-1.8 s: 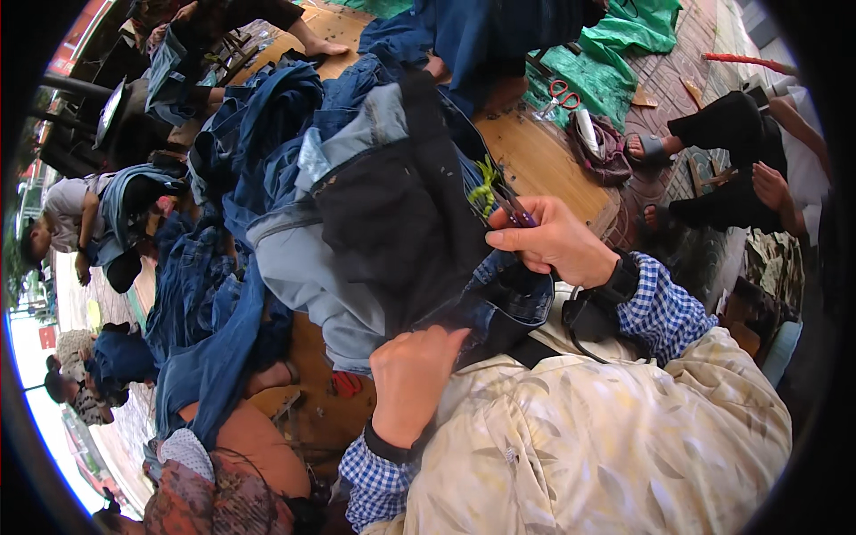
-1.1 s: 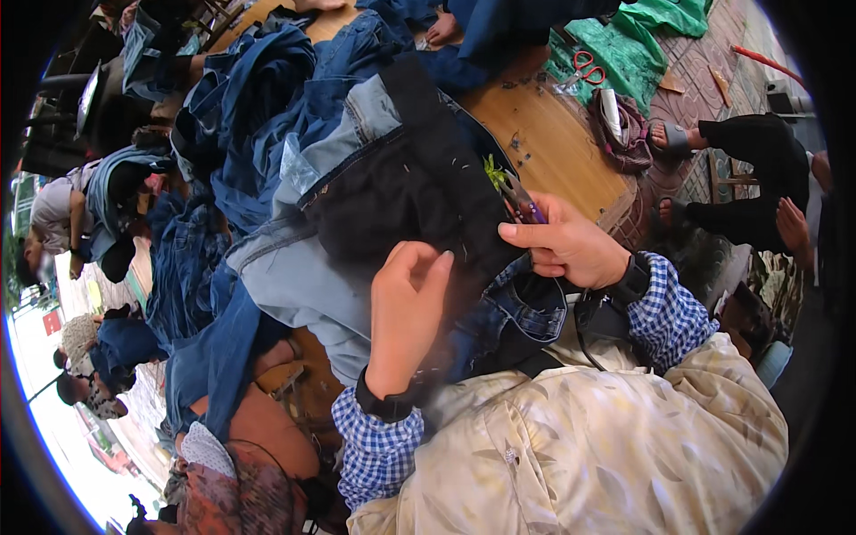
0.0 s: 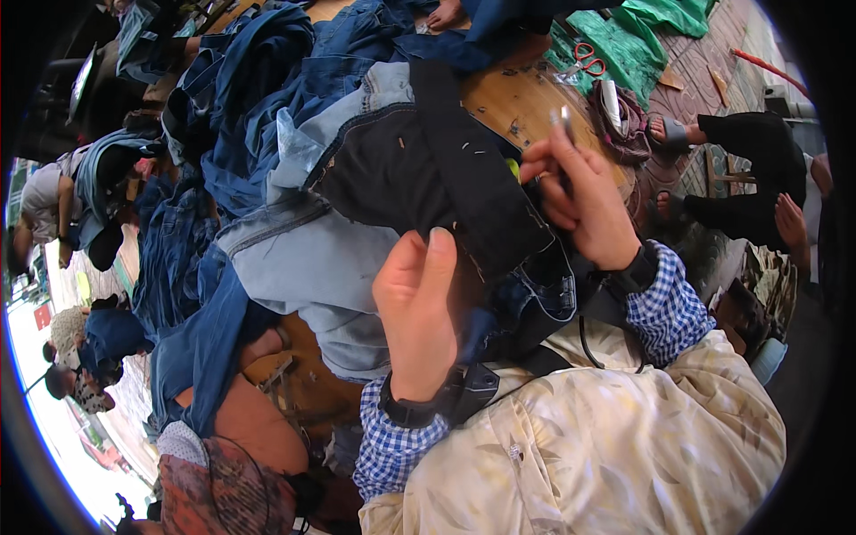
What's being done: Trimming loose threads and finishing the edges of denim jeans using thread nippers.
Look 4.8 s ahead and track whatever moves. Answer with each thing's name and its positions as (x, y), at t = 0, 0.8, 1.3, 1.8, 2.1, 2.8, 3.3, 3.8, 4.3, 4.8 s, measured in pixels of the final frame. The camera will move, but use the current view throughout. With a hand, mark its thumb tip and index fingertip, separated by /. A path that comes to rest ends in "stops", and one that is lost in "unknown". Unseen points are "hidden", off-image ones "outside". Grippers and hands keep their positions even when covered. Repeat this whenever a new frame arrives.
inside-out denim jeans with black waistband: (395, 207) (397, 208) (391, 206) (399, 210) (391, 216) (391, 218) (391, 211) (393, 206) (401, 196) (406, 194)
purple-handled thread nippers: (564, 140) (613, 106) (537, 258) (548, 194) (541, 189) (542, 193) (549, 222) (532, 248) stops
left hand: (435, 234)/(459, 240) (443, 231)/(465, 239) (443, 235)/(462, 247) (475, 269)/(461, 234) (450, 275)/(420, 248) (441, 274)/(443, 268) (437, 268)/(441, 263) (448, 262)/(454, 252) (447, 244)/(440, 244) (465, 234)/(469, 240)
right hand: (549, 139)/(532, 161) (580, 101)/(583, 111) (530, 276)/(534, 238) (509, 234)/(522, 202) (498, 238)/(533, 232) (493, 241)/(518, 243) (528, 233)/(536, 194) (522, 262)/(536, 231) (526, 254)/(541, 226) (526, 262)/(538, 227)

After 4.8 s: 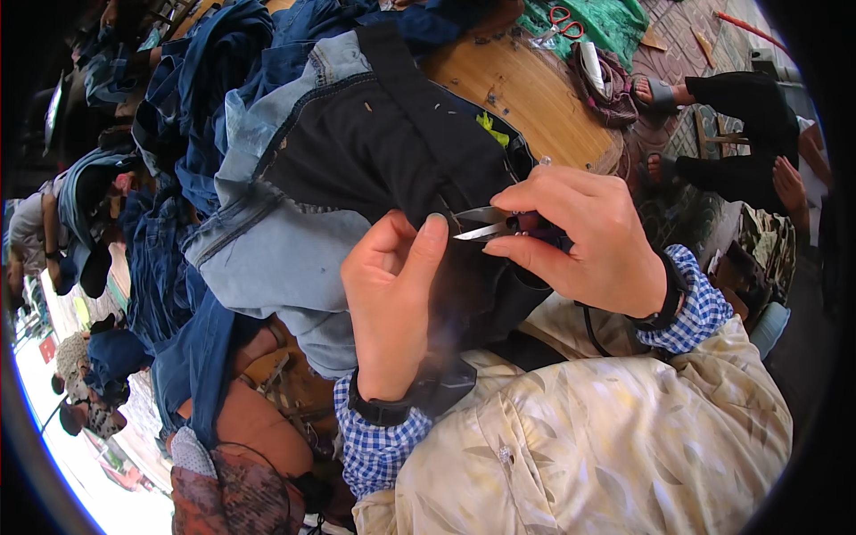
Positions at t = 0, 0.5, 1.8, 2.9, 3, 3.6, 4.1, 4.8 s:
inside-out denim jeans with black waistband: (361, 185) (360, 194) (352, 202) (354, 200) (356, 198) (355, 165) (326, 172) (338, 188)
purple-handled thread nippers: (511, 225) (513, 242) (503, 132) (494, 65) (496, 68) (505, 76) (515, 145) (519, 144)
left hand: (430, 221)/(437, 227) (415, 239)/(431, 225) (432, 273)/(432, 240) (435, 286)/(426, 295) (435, 289)/(424, 298) (387, 251)/(368, 243) (383, 193)/(369, 181) (337, 220)/(344, 227)
right hand: (502, 246)/(511, 206) (502, 262)/(509, 216) (463, 155)/(467, 158) (448, 84)/(459, 89) (450, 84)/(463, 93) (455, 90)/(494, 108) (447, 189)/(437, 169) (459, 183)/(458, 168)

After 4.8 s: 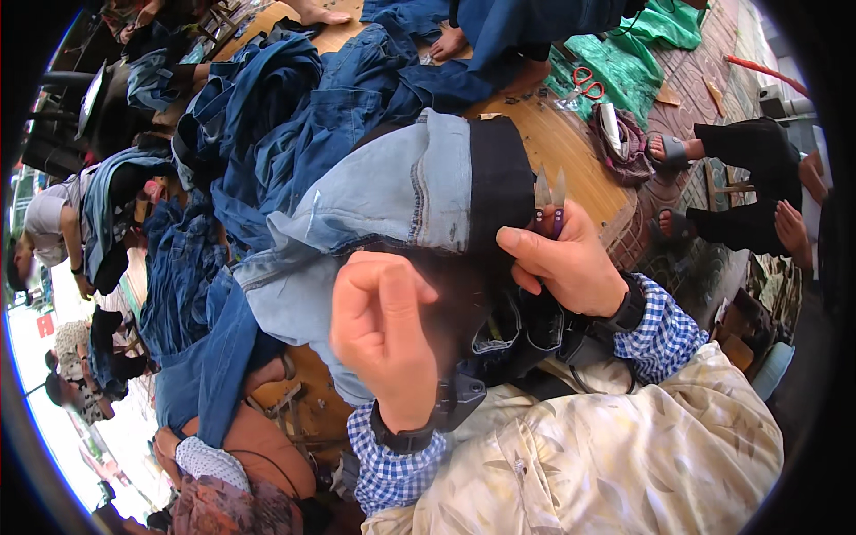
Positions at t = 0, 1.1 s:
left hand: (405, 264)/(410, 270) (427, 249)/(431, 246)
right hand: (500, 241)/(500, 229) (573, 193)/(527, 210)

